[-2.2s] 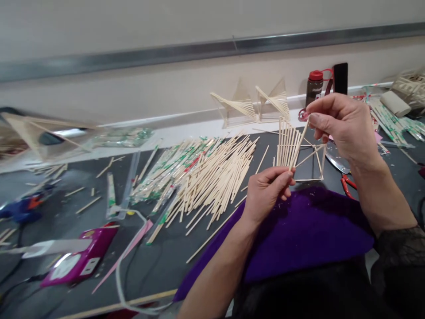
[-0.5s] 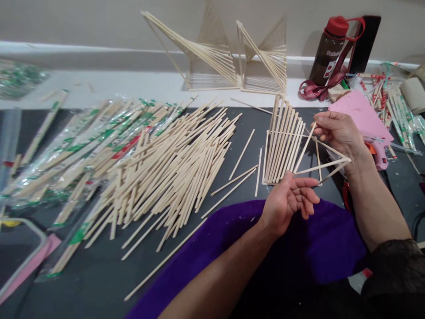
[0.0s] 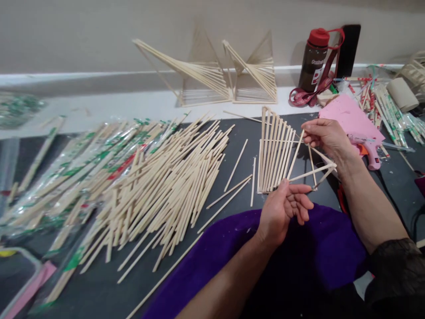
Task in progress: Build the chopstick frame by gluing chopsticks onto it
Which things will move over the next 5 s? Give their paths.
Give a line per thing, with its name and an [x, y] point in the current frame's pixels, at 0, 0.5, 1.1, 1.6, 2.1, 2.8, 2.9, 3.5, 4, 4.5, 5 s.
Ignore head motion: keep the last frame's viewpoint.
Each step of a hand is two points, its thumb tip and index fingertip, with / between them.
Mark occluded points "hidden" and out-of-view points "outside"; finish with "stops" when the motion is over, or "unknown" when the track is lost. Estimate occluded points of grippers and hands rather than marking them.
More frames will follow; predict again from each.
short wooden chopstick: [296, 155] [293, 157] [292, 158] [292, 161] [293, 159] [295, 160] [294, 160] [294, 160] [296, 163] [314, 154] [309, 277]
left hand: [288, 174]/[310, 190] [290, 176]/[310, 193] [292, 176]/[309, 194] [292, 179]/[309, 196] [290, 177]/[312, 196] [293, 178]/[311, 197] [294, 179]/[311, 197] [293, 179]/[311, 197] [296, 185]/[310, 211] [292, 202]/[304, 241] [316, 224]/[322, 223]
right hand: [303, 127]/[303, 128] [302, 135]/[296, 135] [300, 135]/[295, 135] [300, 137]/[295, 135] [300, 137]/[295, 136] [299, 137]/[295, 136] [299, 137]/[295, 136] [300, 137]/[295, 136] [300, 136]/[298, 136] [336, 119]/[334, 122] [337, 223]/[340, 219]

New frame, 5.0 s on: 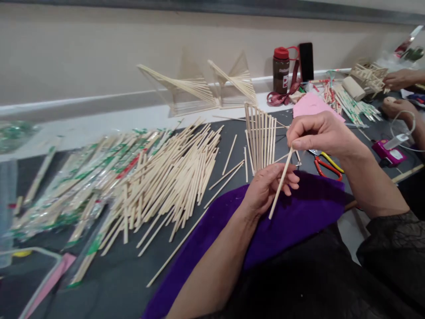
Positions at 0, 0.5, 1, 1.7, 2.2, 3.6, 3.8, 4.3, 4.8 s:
short wooden chopstick: [281, 183] [294, 184] [296, 206] [296, 208] [296, 203] [302, 185] [294, 179] hidden hidden
orange and yellow handled scissors: [320, 160] [320, 160] [320, 160] [320, 160] [320, 156] [333, 200] [331, 200] [321, 193] [298, 186]
left hand: [287, 164]/[295, 170] [297, 174]/[305, 184] [311, 189]/[309, 188] [312, 190]/[310, 191] [306, 184]/[307, 175] [308, 194]/[304, 182] [297, 185]/[292, 176] [292, 184]/[290, 180] [269, 176]/[263, 173]
right hand: [290, 144]/[295, 147] [307, 147]/[312, 153] [308, 160]/[306, 157] [291, 151]/[289, 153] [330, 165]/[331, 160] [320, 202]/[323, 165] [321, 207]/[317, 170] [311, 210]/[306, 180] [287, 202]/[279, 170]

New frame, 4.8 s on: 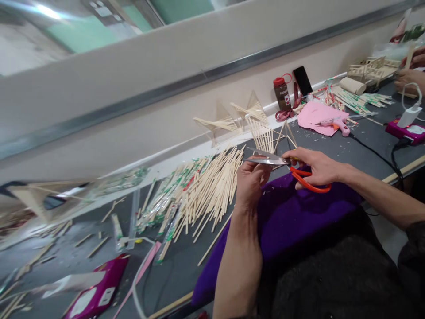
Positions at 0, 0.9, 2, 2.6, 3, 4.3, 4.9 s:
orange and yellow handled scissors: [290, 164] [288, 167] [297, 167] [295, 167] [298, 166] [294, 172] [256, 199]
left hand: [270, 164]/[266, 163] [270, 164]/[266, 168] [273, 162]/[270, 165] [272, 160]/[273, 165] [276, 162]/[277, 167] [276, 160]/[273, 166] [271, 161]/[270, 162]
right hand: [294, 188]/[281, 161] [292, 189]/[277, 163] [296, 171]/[286, 164] [290, 181]/[285, 160] [290, 184]/[284, 161] [300, 170]/[289, 163] [303, 169]/[290, 160]

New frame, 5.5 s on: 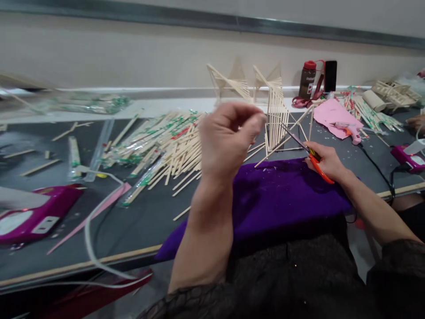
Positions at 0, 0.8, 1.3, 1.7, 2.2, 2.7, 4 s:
left hand: [267, 120]/[264, 121] [290, 144]/[289, 149] [292, 148]/[292, 152] [291, 147]/[288, 154] [290, 146]/[287, 149] [288, 146]/[288, 153] [293, 150]/[291, 150]
right hand: [309, 161]/[301, 149] [301, 167]/[297, 148] [300, 169]/[297, 150] [308, 164]/[298, 153] [308, 163]/[298, 151] [300, 168]/[296, 149] [307, 164]/[298, 152]

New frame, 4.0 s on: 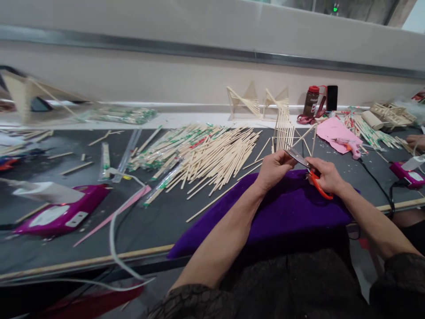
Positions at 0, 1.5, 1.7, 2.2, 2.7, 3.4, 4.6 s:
left hand: [298, 161]/[296, 162] [296, 163]/[294, 172] [295, 163]/[293, 172] [297, 162]/[297, 166] [297, 162]/[293, 174] stops
right hand: [310, 175]/[302, 163] [310, 178]/[302, 166] [310, 177]/[302, 166] [307, 177]/[302, 164] [306, 179]/[301, 164] [309, 179]/[302, 166] [302, 181]/[299, 162]

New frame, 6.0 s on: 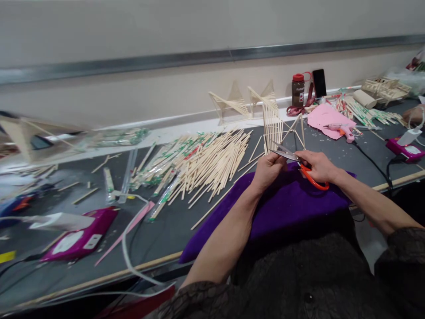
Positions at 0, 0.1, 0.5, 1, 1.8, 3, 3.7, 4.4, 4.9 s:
orange and yellow handled scissors: [299, 161] [298, 161] [299, 162] [299, 160] [297, 160] [298, 162] [305, 154] [327, 146] [332, 154]
right hand: [302, 170]/[292, 160] [301, 170]/[292, 160] [295, 173]/[289, 156] [295, 175]/[291, 156] [301, 168]/[293, 159] [299, 172]/[290, 158] [304, 160]/[297, 149] [326, 150]/[331, 141] [333, 151]/[332, 151]

